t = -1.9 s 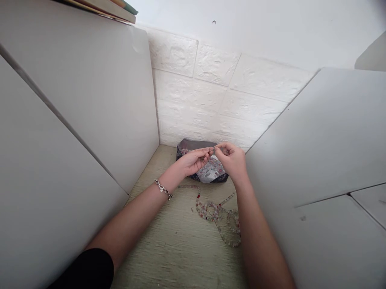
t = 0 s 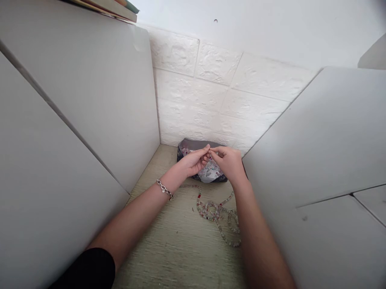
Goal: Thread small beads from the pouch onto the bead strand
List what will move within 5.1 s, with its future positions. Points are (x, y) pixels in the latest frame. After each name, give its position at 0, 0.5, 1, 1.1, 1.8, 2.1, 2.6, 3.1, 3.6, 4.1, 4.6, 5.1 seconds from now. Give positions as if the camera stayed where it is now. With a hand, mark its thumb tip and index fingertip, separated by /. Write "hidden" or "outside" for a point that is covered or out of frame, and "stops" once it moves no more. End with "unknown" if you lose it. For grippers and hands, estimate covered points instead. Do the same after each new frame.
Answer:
left hand: (209, 146)/(210, 151) (210, 148)/(210, 154) (204, 147)/(207, 147) (203, 151)/(209, 147) (208, 149)/(213, 151) (210, 152)/(214, 151) (210, 150)/(212, 151) (209, 148)/(210, 151) (210, 149)/(210, 151) (210, 152)/(211, 152) (211, 149)/(210, 153) (208, 155)/(212, 149)
right hand: (211, 152)/(207, 152) (216, 153)/(215, 159) (214, 150)/(212, 155) (216, 150)/(211, 152) (218, 151)/(218, 157) (219, 151)/(220, 157) (218, 151)/(218, 157) (217, 151)/(217, 157) (215, 152)/(215, 159) (211, 153)/(208, 153) (214, 152)/(213, 159) (217, 152)/(218, 156)

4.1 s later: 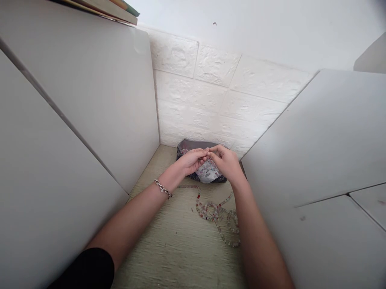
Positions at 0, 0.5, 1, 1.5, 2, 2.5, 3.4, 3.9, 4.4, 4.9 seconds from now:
right hand: (210, 154)/(208, 154) (213, 153)/(212, 160) (216, 152)/(217, 157) (216, 153)/(218, 158) (218, 152)/(220, 159) (217, 152)/(218, 158) (212, 151)/(213, 158) (208, 153)/(208, 151) (209, 152)/(206, 155) (216, 152)/(215, 156)

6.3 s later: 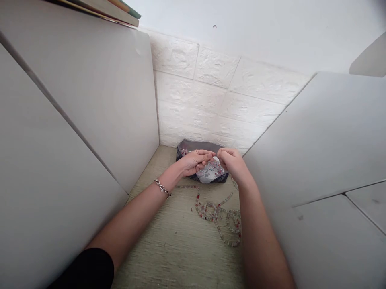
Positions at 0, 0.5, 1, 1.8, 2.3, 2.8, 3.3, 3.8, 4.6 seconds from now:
left hand: (214, 155)/(214, 157) (215, 159)/(214, 163) (214, 161)/(213, 165) (215, 160)/(212, 166) (215, 163)/(212, 168) (213, 162)/(211, 168) stops
right hand: (220, 156)/(225, 160) (219, 160)/(226, 164) (220, 162)/(226, 165) (218, 162)/(224, 166) (214, 165)/(212, 174) (218, 163)/(220, 169) (219, 163)/(224, 167) stops

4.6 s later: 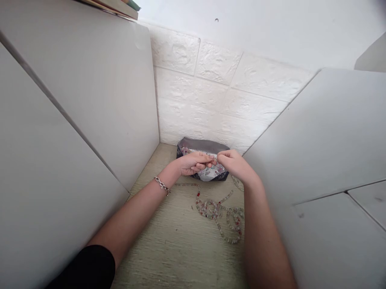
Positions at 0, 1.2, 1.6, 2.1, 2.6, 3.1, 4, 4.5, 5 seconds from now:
left hand: (214, 158)/(213, 165) (209, 142)/(208, 150) (206, 144)/(208, 149) (213, 150)/(212, 153) (219, 144)/(213, 147) (198, 148)/(199, 140) (209, 151)/(213, 152) (210, 150)/(212, 154) (210, 152)/(210, 157)
right hand: (220, 160)/(225, 163) (214, 149)/(214, 153) (216, 151)/(217, 152) (207, 156)/(211, 158) (215, 149)/(211, 151) (305, 102)/(291, 106) (219, 151)/(212, 153) (218, 151)/(217, 158) (220, 154)/(224, 161)

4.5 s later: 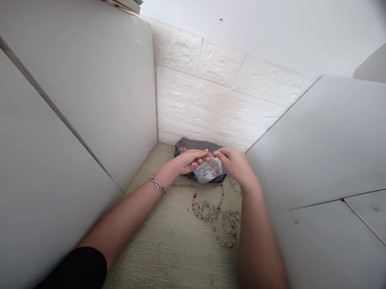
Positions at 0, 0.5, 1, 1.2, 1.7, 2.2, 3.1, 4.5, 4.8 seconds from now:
left hand: (208, 152)/(210, 156) (209, 154)/(209, 159) (210, 154)/(209, 159) (210, 151)/(209, 158) (211, 151)/(210, 157) (209, 151)/(210, 157) (210, 151)/(210, 157) (209, 149)/(210, 154) (203, 154)/(207, 149)
right hand: (217, 153)/(215, 161) (218, 156)/(222, 164) (220, 158)/(226, 163) (219, 158)/(226, 162) (219, 157)/(226, 161) (220, 157)/(228, 161) (218, 157)/(226, 162) (210, 153)/(212, 159) (222, 147)/(222, 152)

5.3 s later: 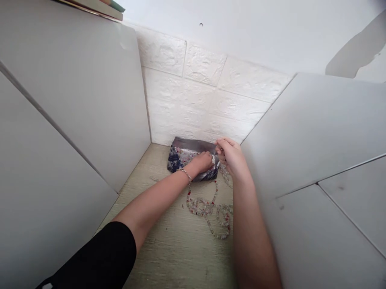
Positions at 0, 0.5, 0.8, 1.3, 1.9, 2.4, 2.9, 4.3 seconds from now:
right hand: (217, 139)/(216, 144) (219, 138)/(218, 143) (216, 141)/(213, 145) (207, 148)/(202, 149) (207, 147)/(203, 150) (207, 148)/(203, 151) (207, 148)/(212, 155) (206, 150)/(210, 156)

